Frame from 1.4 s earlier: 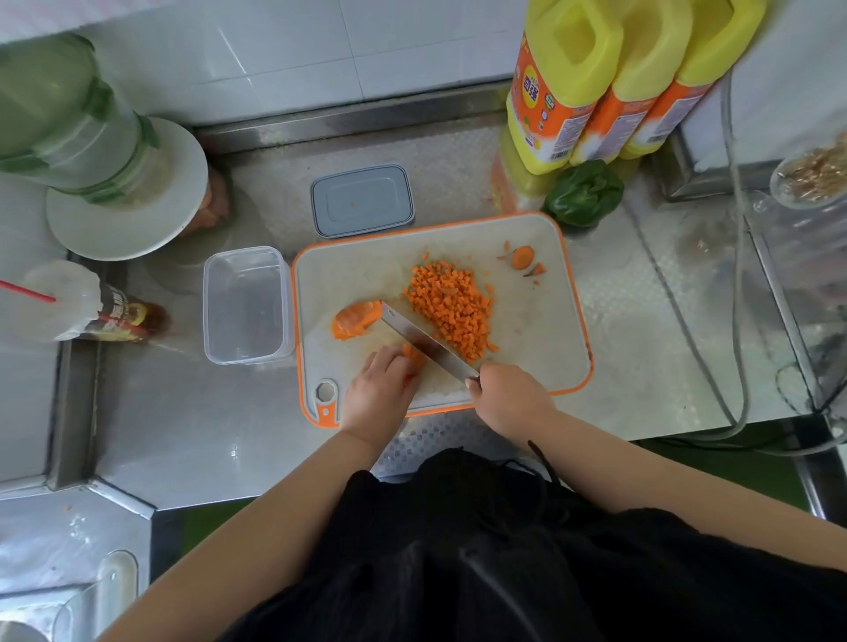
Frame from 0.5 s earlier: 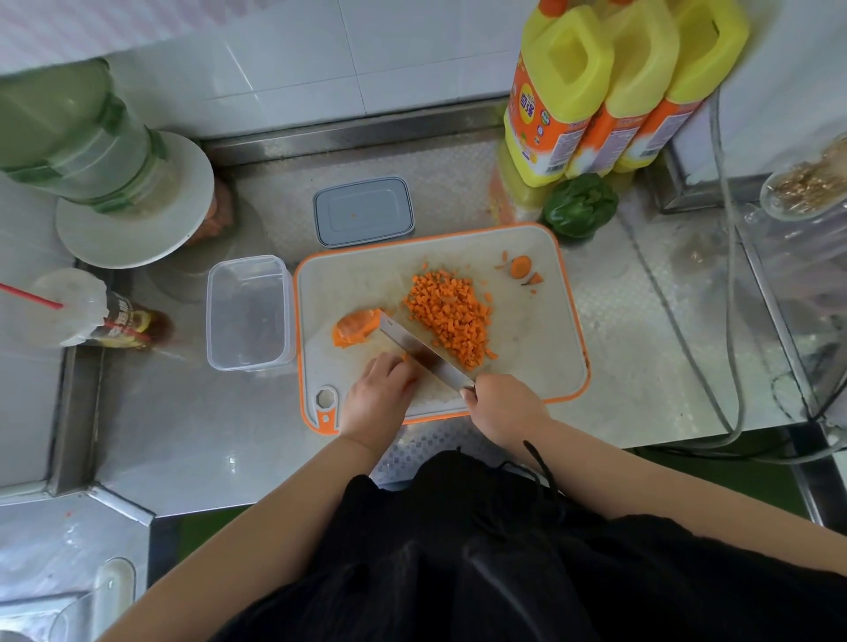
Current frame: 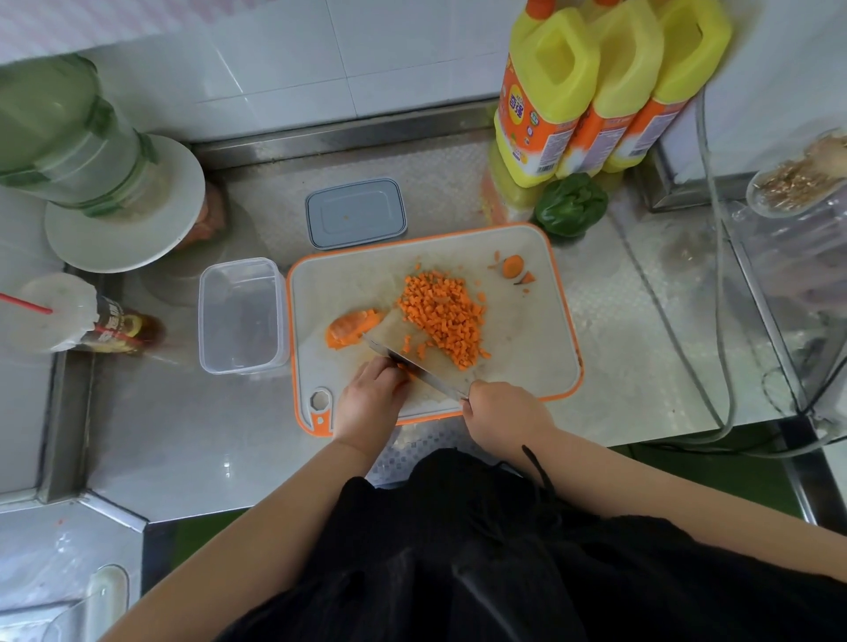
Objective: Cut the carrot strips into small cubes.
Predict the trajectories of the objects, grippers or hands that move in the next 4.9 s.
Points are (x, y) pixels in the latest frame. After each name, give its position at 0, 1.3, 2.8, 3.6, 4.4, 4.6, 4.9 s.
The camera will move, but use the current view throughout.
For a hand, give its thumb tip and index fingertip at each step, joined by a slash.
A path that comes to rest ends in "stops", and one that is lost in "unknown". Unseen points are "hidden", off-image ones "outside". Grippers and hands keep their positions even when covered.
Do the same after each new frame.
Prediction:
steel kitchen knife with black handle: (421, 373) (408, 369) (407, 386) (391, 369) (389, 363) (380, 383) (373, 385)
bunch of carrot strips: (397, 375) (395, 378) (390, 387) (390, 386) (385, 396) stops
left hand: (403, 386)/(401, 383) (400, 382)/(399, 383) (396, 394)/(393, 396) (393, 399)/(390, 399) (390, 399)/(386, 402) (384, 407)/(383, 409) (381, 403)/(388, 403)
right hand: (463, 393)/(474, 399) (452, 393)/(463, 404) (450, 405)/(459, 412) (434, 391)/(449, 406) (427, 389)/(445, 403) (427, 400)/(438, 410) (440, 409)/(434, 419)

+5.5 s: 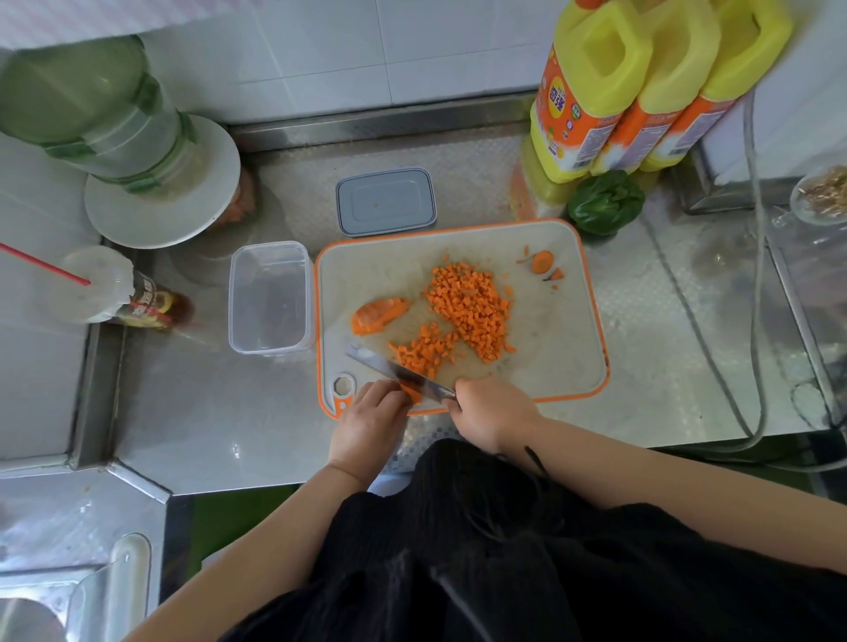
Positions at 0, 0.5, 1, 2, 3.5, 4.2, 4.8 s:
steel kitchen knife with black handle: (404, 375) (390, 372) (397, 376) (417, 332) (475, 324) (474, 311) (511, 328)
bunch of carrot strips: (408, 392) (410, 392) (406, 391) (410, 370) hidden hidden hidden
stack of carrot slices: (379, 315) (379, 315) (379, 315) (379, 315) (383, 313) (407, 364) (411, 365)
left hand: (405, 399)/(405, 401) (399, 394)/(407, 392) (395, 397)/(396, 396) (401, 395)/(410, 385) (385, 322)/(371, 285) (402, 347)/(391, 314) (462, 308)/(468, 283)
right hand: (448, 393)/(462, 405) (450, 398)/(449, 407) (443, 396)/(454, 408) (450, 364)/(465, 378) (505, 360)/(524, 377) (501, 339)/(523, 329) (517, 372)/(553, 351)

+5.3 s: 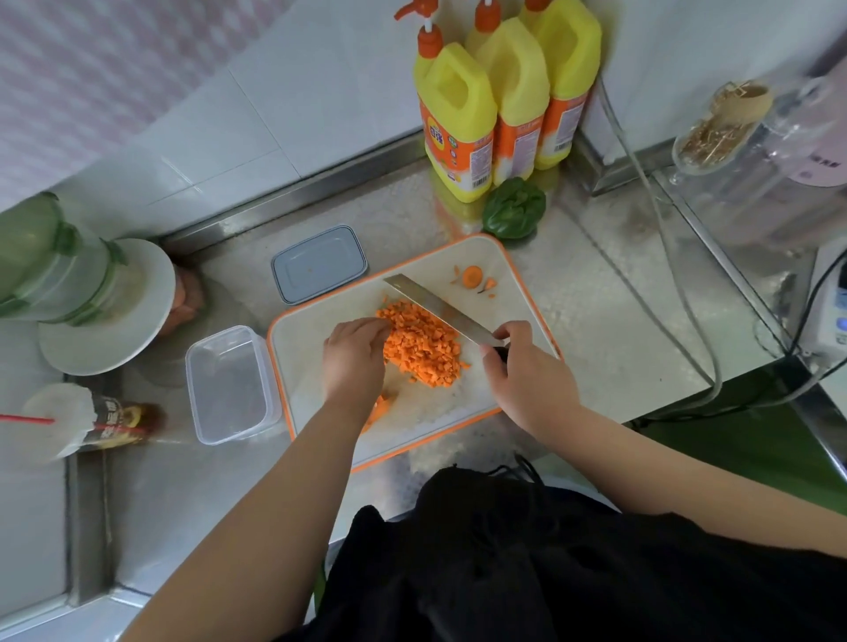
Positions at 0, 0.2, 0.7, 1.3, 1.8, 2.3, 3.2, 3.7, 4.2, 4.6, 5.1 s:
steel kitchen knife with black handle: (453, 316) (427, 311) (402, 354) (392, 376) (382, 401) (373, 405) (368, 401) (363, 404) (372, 409) stops
left hand: (378, 328)/(389, 323) (371, 340)/(393, 330) (372, 427)/(361, 400) (379, 430)/(373, 411) (378, 427)/(375, 422) (368, 438)/(379, 420) stops
right hand: (486, 344)/(501, 332) (470, 343)/(483, 333) (439, 372)/(445, 367) (425, 393)/(444, 399) (419, 407)/(440, 412) (415, 404)/(433, 414) (408, 408)/(430, 414) (398, 413)/(419, 418) (414, 418)/(433, 425) (406, 421)/(425, 422) (411, 421)/(432, 426)

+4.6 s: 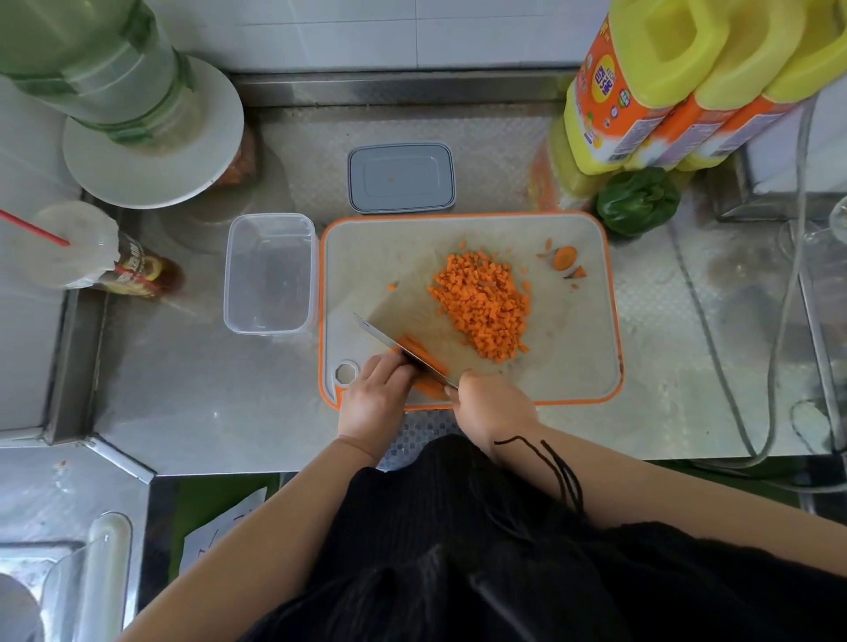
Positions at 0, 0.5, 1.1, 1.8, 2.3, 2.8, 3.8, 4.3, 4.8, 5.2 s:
stack of carrot slices: (423, 376) (424, 371) (422, 375) (422, 374) (419, 376) (423, 366) (421, 360) stops
left hand: (406, 378)/(413, 370) (403, 384)/(411, 373) (403, 375)/(409, 368) (399, 379)/(407, 370) (407, 390)/(412, 382) (402, 385)/(414, 378) (407, 384)/(414, 380) (387, 392)/(406, 381) (389, 391)/(407, 383) (382, 401)/(397, 381)
right hand: (451, 384)/(466, 391) (461, 388)/(479, 401) (447, 378)/(465, 391) (448, 377)/(467, 392) (450, 370)/(473, 386) (464, 392)/(465, 389) (459, 390)/(471, 396) (461, 386)/(486, 402) (448, 381)/(469, 395) (455, 386)/(478, 401)

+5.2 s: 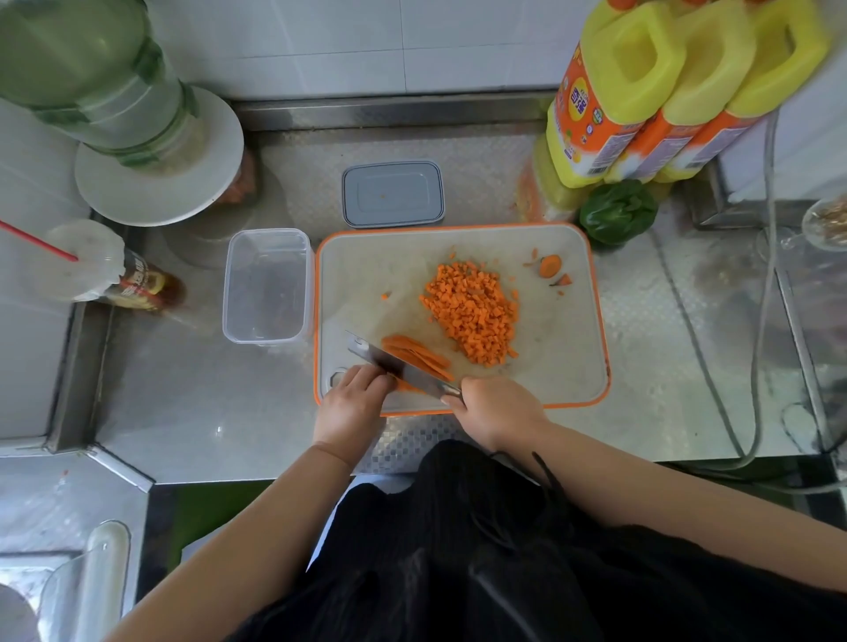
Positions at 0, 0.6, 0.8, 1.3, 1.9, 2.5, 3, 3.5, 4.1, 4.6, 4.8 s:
steel kitchen knife with black handle: (408, 372) (398, 360) (410, 347) (420, 386) (423, 385) (476, 305) (462, 307) (451, 334) (443, 345) (438, 339) (438, 350)
stack of carrot slices: (413, 363) (412, 360) (401, 366) (416, 361) (424, 359) (424, 367) (431, 360) (417, 353) (413, 358) (415, 353) (418, 347)
left hand: (376, 408)/(390, 388) (377, 404)/(390, 387) (384, 388)/(393, 380) (379, 356)/(394, 362) (418, 344)/(417, 353) (408, 376)/(415, 344) (408, 383)/(408, 361) (412, 365)/(392, 349) (419, 371)/(399, 340) (418, 367)/(409, 356) (421, 359)/(416, 358)
right hand: (445, 390)/(468, 404) (430, 383)/(453, 400) (441, 376)/(466, 396) (461, 395)/(460, 378) (460, 388)/(454, 373) (500, 349)/(509, 342) (491, 349)/(499, 342) (483, 372)/(491, 379) (475, 385)/(485, 396) (474, 375)/(484, 384) (474, 380)/(479, 383)

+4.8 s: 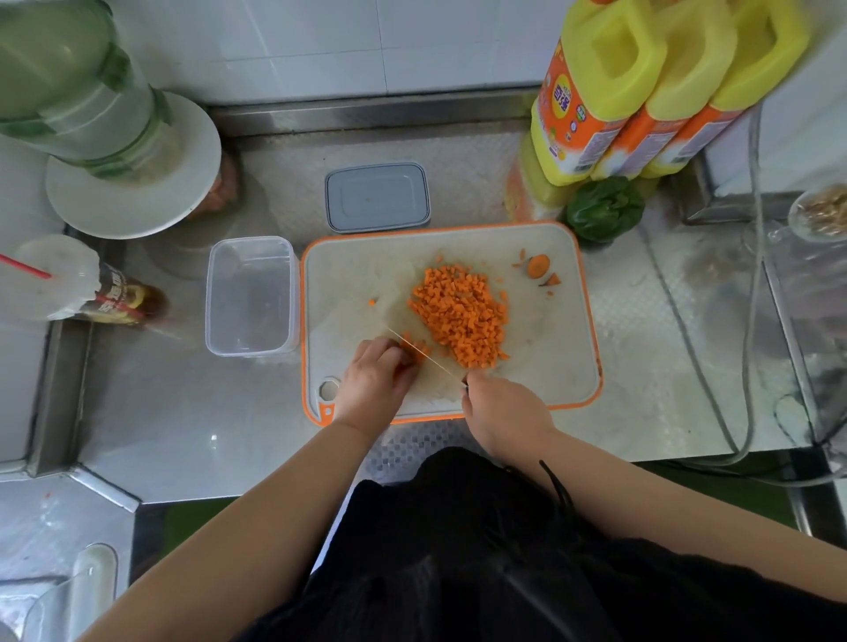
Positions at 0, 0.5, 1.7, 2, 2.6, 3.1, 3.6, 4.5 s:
steel kitchen knife with black handle: (427, 356) (426, 332) (410, 351) (416, 344) (408, 338) (402, 362) (404, 358) (405, 350)
stack of carrot slices: (408, 353) (403, 357) (400, 368) (402, 374) (398, 374) (401, 378) (401, 382) (400, 385)
left hand: (411, 365)/(406, 364) (411, 362)/(407, 364) (409, 367)/(408, 363) (405, 365)/(400, 366) (405, 372)/(402, 374) (402, 376)/(397, 374) (397, 374)/(394, 374) (406, 389)/(393, 384)
right hand: (465, 386)/(470, 389) (458, 361)/(472, 377) (457, 385)/(460, 388) (451, 375)/(466, 391) (437, 371)/(454, 389) (461, 402)/(458, 399) (444, 387)/(459, 400) (440, 382)/(459, 398)

